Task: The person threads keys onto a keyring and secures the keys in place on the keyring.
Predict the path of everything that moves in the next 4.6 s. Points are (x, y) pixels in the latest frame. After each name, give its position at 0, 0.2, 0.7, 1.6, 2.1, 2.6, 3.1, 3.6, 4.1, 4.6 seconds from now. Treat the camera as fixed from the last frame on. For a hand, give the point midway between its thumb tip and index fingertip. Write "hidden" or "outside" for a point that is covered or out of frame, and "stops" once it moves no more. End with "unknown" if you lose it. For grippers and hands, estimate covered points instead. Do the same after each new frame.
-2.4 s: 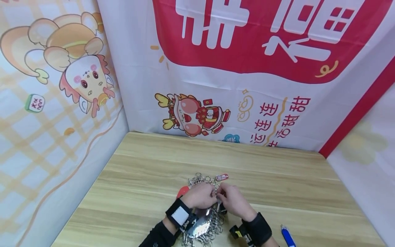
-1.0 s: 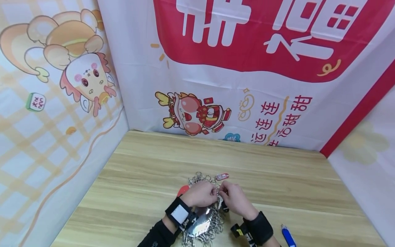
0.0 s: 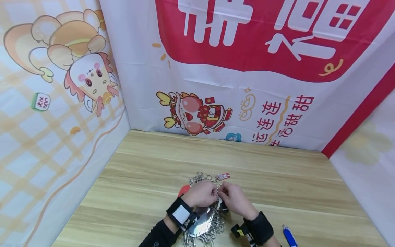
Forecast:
silver key with black tag: (223, 205) (223, 204) (222, 205) (222, 207) (223, 207) (224, 206) (224, 206) (224, 207) (226, 205) (233, 201)
right hand: (216, 192) (216, 192) (215, 192) (215, 193) (215, 194) (217, 192) (216, 192) (217, 193) (218, 192) (225, 201)

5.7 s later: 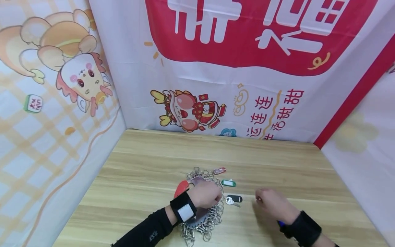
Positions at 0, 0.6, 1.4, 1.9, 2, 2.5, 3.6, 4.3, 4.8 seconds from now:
key with blue tag: (281, 224) (283, 226) (280, 225) (264, 210) (259, 210) (228, 200) (227, 207) stops
left hand: (213, 203) (219, 207) (218, 209) (217, 207) (216, 204) (211, 198) (212, 200) (214, 200) (216, 200)
right hand: (254, 201) (271, 216) (272, 216) (264, 207) (253, 201) (222, 195) (216, 199) stops

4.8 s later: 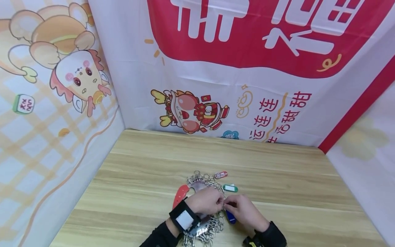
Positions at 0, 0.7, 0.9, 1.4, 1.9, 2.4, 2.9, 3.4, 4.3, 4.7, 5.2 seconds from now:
key with blue tag: (230, 216) (229, 217) (229, 217) (227, 218) (227, 219) (227, 220) (226, 222) (226, 224) (229, 218) stops
right hand: (219, 205) (218, 206) (218, 206) (217, 207) (215, 208) (215, 209) (214, 211) (213, 213) (216, 208) stops

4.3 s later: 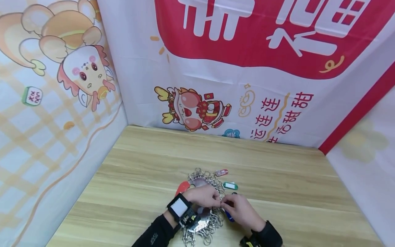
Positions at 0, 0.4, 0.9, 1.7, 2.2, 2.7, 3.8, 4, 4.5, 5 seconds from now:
key with blue tag: (230, 215) (230, 213) (230, 213) (231, 213) (230, 213) (225, 212) (224, 210) (224, 209) (224, 211) (228, 211)
right hand: (217, 204) (218, 202) (217, 203) (217, 204) (217, 204) (219, 201) (221, 198) stops

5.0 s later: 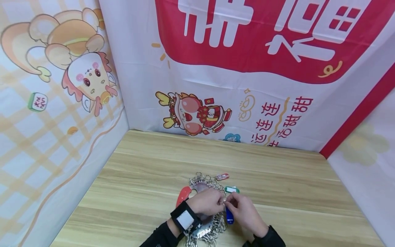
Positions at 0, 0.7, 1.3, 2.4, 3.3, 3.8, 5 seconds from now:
key with blue tag: (229, 215) (229, 216) (227, 219) (227, 217) (227, 217) (226, 218) (224, 222)

